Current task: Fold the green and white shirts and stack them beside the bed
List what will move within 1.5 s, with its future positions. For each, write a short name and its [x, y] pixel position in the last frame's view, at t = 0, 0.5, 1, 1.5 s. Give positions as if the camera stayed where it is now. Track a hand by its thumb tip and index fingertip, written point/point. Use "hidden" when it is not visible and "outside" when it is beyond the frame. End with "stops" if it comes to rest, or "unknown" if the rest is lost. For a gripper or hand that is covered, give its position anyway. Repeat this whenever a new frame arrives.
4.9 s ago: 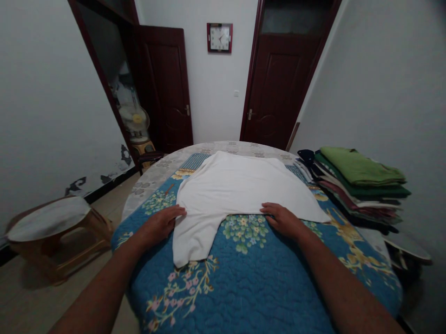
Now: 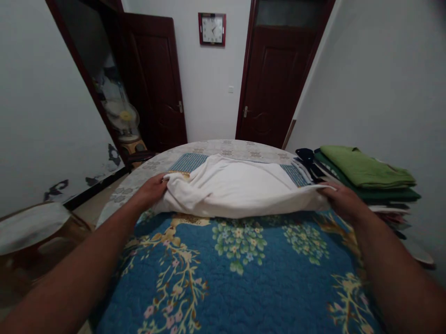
left hand: [176, 181]/[176, 182] [174, 189]/[173, 182] [153, 203]/[161, 191] [155, 206]/[159, 200]

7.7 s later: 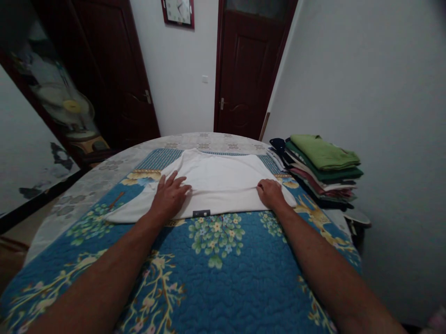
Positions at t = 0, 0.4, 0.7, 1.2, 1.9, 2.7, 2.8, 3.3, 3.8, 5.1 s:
left hand: [184, 192]/[190, 189] [175, 187]/[180, 185] [208, 204]/[212, 196] [208, 207]/[199, 192] [189, 201]/[178, 189] [183, 198]/[180, 190] [183, 198]/[179, 190] [184, 200]/[180, 190] [184, 200]/[180, 190] [160, 191]/[162, 186]
right hand: [258, 187]/[258, 187] [252, 189]/[249, 185] [219, 209]/[217, 195] [232, 202]/[239, 188] [280, 194]/[287, 188] [302, 203]/[296, 204] [301, 200]/[297, 203] [298, 197]/[295, 198] [295, 191]/[298, 193] [296, 204]/[295, 207]

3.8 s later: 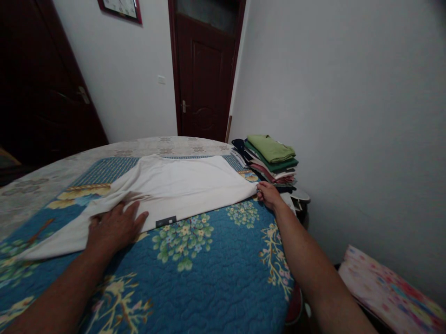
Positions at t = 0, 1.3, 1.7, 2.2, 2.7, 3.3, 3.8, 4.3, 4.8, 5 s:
white T-shirt: [181, 187] [181, 190] [178, 192] [178, 192] [181, 192] [174, 192] [172, 193] [173, 192] stops
left hand: [145, 213]/[139, 203] [111, 209]/[114, 202] [62, 221]/[68, 222] [75, 221]/[75, 226] [85, 219]/[82, 213] [104, 200]/[108, 201] [107, 199]/[113, 209] [111, 213]/[111, 217] [115, 221]/[111, 225] [84, 212]/[93, 207]
right hand: [254, 184]/[257, 186] [256, 195]/[256, 198] [256, 194]/[256, 193] [256, 195]/[255, 192] [259, 194]/[260, 194] [235, 194]/[232, 191] [138, 221]/[130, 206] [146, 202]/[144, 202] [137, 203]/[134, 205] [146, 193]/[144, 194]

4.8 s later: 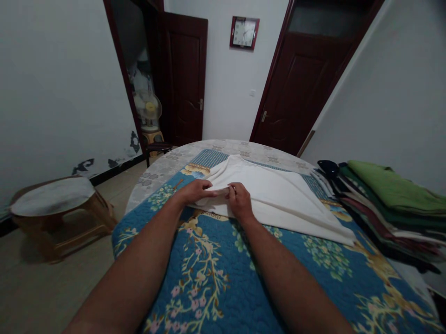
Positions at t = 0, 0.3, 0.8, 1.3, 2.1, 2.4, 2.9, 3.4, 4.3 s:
left hand: [216, 194]/[211, 195] [202, 180]/[205, 179] [206, 176]/[205, 173] unknown
right hand: [230, 187]/[226, 188] [238, 182]/[234, 182] [238, 185]/[234, 183] [238, 198]/[235, 200] [230, 200]/[231, 199] [233, 199]/[233, 194] [234, 198]/[234, 196] [237, 199]/[234, 196] [222, 199]/[226, 188]

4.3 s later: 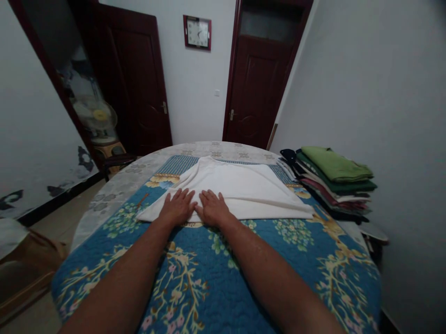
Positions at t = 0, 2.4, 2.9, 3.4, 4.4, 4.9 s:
white T-shirt: [230, 188] [229, 190] [230, 200] [230, 204] [227, 207] [227, 206]
left hand: [193, 203]/[194, 192] [155, 200]/[153, 198] [148, 225]/[151, 213] unknown
right hand: [194, 206]/[198, 194] [305, 208]/[301, 199] [319, 223]/[308, 213] [296, 200]/[294, 194] [265, 201]/[263, 196] [266, 202]/[263, 197]

